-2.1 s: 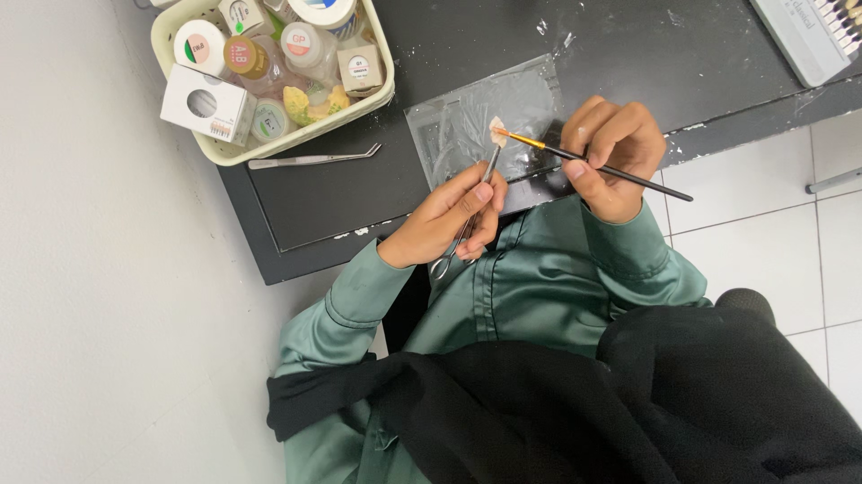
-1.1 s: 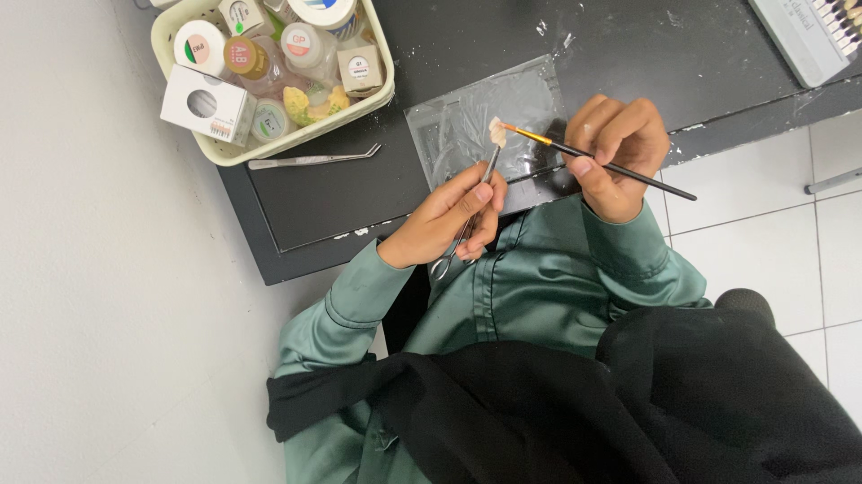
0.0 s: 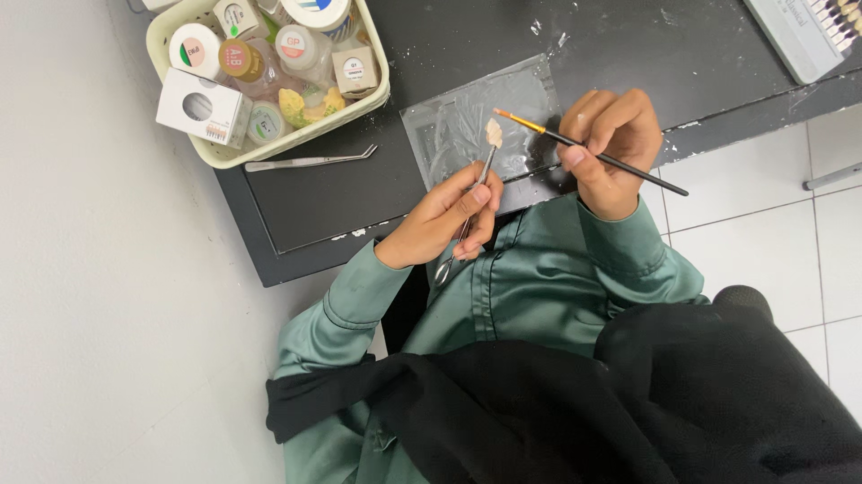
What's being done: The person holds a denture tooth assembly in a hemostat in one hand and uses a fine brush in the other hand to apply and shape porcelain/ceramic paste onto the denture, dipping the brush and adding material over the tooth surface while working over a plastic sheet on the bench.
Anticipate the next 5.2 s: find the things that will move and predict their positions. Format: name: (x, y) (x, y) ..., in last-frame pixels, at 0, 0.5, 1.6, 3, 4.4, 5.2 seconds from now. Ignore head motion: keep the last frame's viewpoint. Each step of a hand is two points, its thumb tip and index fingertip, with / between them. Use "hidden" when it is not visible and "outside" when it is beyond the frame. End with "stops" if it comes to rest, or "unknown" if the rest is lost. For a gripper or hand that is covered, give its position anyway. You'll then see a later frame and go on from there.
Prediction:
fine brush with black handle: (590, 152) (576, 157) (593, 153) (594, 164) (605, 161) (600, 168)
right hand: (568, 148)/(600, 142) (553, 152)/(584, 148) (571, 148)/(603, 141) (572, 156)/(604, 149) (579, 155)/(608, 151) (576, 159)/(603, 156)

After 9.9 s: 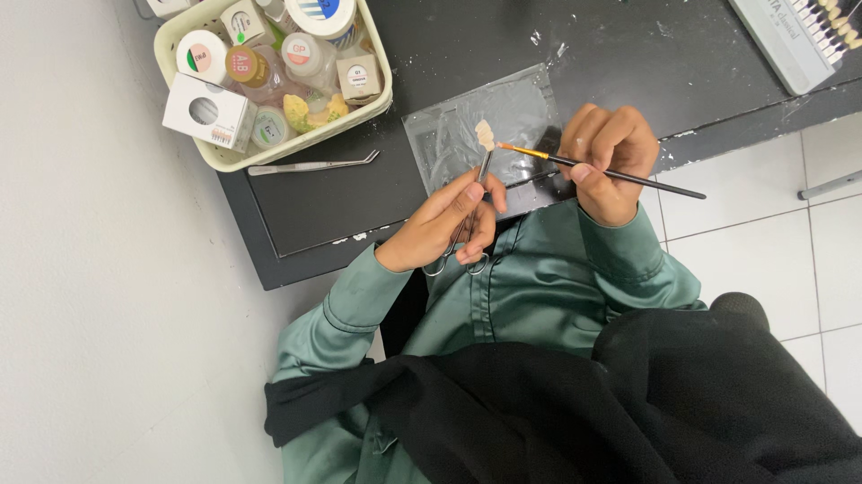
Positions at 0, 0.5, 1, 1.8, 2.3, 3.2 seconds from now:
fine brush with black handle: (601, 171) (599, 172) (602, 168) (600, 125) (616, 146) (614, 144)
left hand: (471, 184)/(498, 208) (472, 184)/(497, 207) (475, 182)/(499, 206) (484, 185)/(498, 204) stops
right hand: (575, 162)/(601, 160) (575, 166)/(602, 161) (576, 162)/(604, 156) (597, 132)/(616, 121) (593, 145)/(627, 130) (594, 144)/(627, 129)

